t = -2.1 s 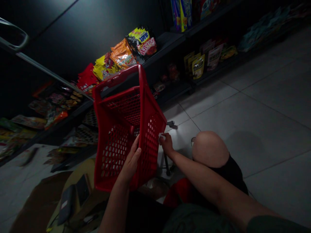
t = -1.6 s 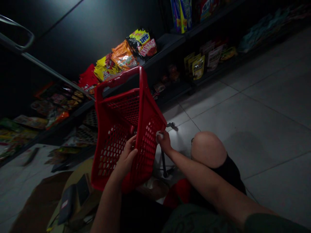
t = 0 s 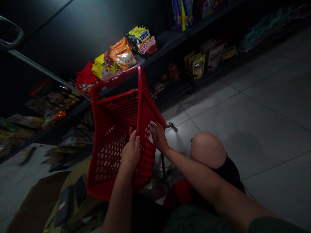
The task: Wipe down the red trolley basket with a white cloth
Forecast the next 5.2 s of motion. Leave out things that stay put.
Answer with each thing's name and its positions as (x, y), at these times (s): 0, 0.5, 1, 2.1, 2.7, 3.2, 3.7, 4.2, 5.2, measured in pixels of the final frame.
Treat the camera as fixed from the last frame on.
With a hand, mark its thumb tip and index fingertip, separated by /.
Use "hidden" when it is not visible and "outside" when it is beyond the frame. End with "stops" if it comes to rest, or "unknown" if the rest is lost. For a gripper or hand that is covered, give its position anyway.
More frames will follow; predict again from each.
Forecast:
red shopping trolley: (125, 136) (125, 137) (125, 137) (123, 138) (122, 138) (118, 136) (117, 138) (117, 138) (119, 136)
white cloth: (152, 131) (148, 129) (160, 137) (150, 126) (157, 121) (145, 122) (145, 124) (149, 128) (148, 122)
left hand: (138, 137)/(137, 130) (138, 137)/(138, 131) (138, 137)/(137, 131) (137, 133)/(136, 128) (137, 133)/(136, 127) (144, 131)/(138, 121) (141, 134)/(139, 129) (147, 135)/(135, 120) (136, 131)/(138, 126)
right hand: (153, 134)/(152, 125) (143, 135)/(144, 123) (158, 132)/(159, 128) (152, 129)/(150, 122) (155, 118)/(156, 114) (146, 122)/(147, 115) (147, 121)/(147, 116) (149, 120)/(149, 112) (147, 125)/(147, 117)

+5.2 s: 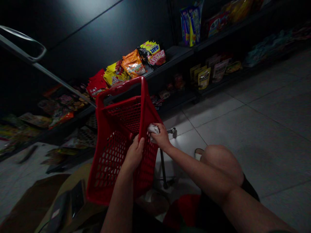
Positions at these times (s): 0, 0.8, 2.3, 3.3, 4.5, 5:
white cloth: (154, 130) (165, 133) (154, 134) (147, 182) (156, 140) (158, 143)
right hand: (152, 133)/(153, 125) (165, 132)/(164, 129) (152, 136)/(152, 130) (144, 185)/(142, 178) (155, 146)/(155, 138) (155, 147)/(157, 139)

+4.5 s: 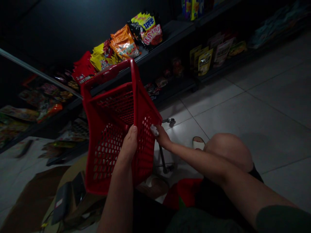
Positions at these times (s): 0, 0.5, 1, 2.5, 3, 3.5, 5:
red shopping trolley: (120, 130) (120, 131) (120, 130) (121, 133) (125, 131) (130, 127) (125, 132)
white cloth: (155, 130) (156, 132) (155, 141) (150, 142) (165, 138) (163, 135) (158, 111)
left hand: (134, 126)/(137, 123) (134, 128)/(137, 124) (134, 127)/(136, 124) (136, 130)/(139, 126) (139, 135)/(143, 129) (140, 133)/(143, 127) (135, 133)/(140, 129)
right hand: (154, 136)/(153, 128) (154, 137)/(155, 128) (155, 151)/(154, 142) (151, 145)/(149, 138) (164, 134)/(166, 133) (160, 134)/(160, 131) (160, 107)/(157, 103)

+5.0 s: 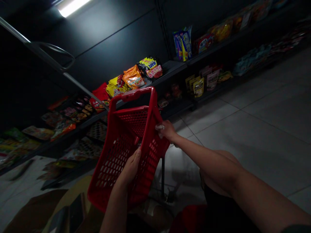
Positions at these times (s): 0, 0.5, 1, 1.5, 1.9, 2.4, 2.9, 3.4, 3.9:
red shopping trolley: (131, 149) (130, 152) (130, 153) (130, 154) (129, 153) (134, 146) (132, 139) (128, 140) (126, 142)
white cloth: (160, 129) (144, 154) (147, 147) (158, 125) (154, 118) (168, 129) (155, 123) (159, 109) (157, 103)
left hand: (140, 150)/(144, 146) (138, 151)/(144, 149) (139, 154)/(144, 149) (137, 160)/(141, 154) (138, 156)/(142, 150) (136, 155)/(141, 150) (137, 133)/(143, 134) (141, 134)/(143, 136) (138, 139)/(140, 140)
right hand: (161, 126)/(159, 123) (148, 160)/(141, 158) (149, 151)/(143, 150) (160, 130)/(156, 127) (156, 122)/(154, 116) (167, 125)/(168, 124) (157, 128)/(153, 124) (159, 112)/(154, 109) (161, 111)/(153, 104)

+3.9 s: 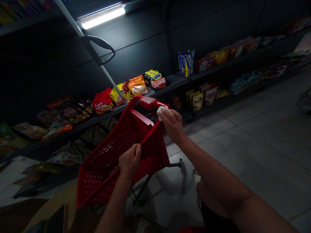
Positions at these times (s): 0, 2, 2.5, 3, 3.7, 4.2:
red shopping trolley: (126, 149) (128, 150) (129, 150) (125, 153) (116, 164) (111, 163)
white cloth: (162, 113) hidden hidden (159, 168) (169, 127) (149, 133)
left hand: (139, 146)/(140, 148) (137, 147)/(137, 150) (140, 146)/(139, 150) (137, 151)/(138, 153) (126, 169)/(129, 175) (125, 170)/(130, 178)

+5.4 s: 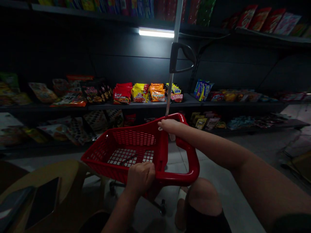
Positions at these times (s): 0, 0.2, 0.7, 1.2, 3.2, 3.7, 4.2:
red shopping trolley: (141, 154) (141, 153) (143, 149) (144, 150) (161, 149) (162, 151) (168, 149)
white cloth: (165, 131) (166, 135) (160, 167) (162, 169) hidden (197, 135) hidden
left hand: (151, 165)/(150, 173) (150, 164)/(150, 173) (149, 162)/(149, 170) (144, 163)/(144, 172) (154, 180)/(161, 174) (145, 181)/(154, 179) (151, 175)/(156, 179)
right hand: (163, 128)/(161, 128) (163, 133)/(162, 134) (160, 166)/(156, 162) (163, 170)/(160, 174) unknown

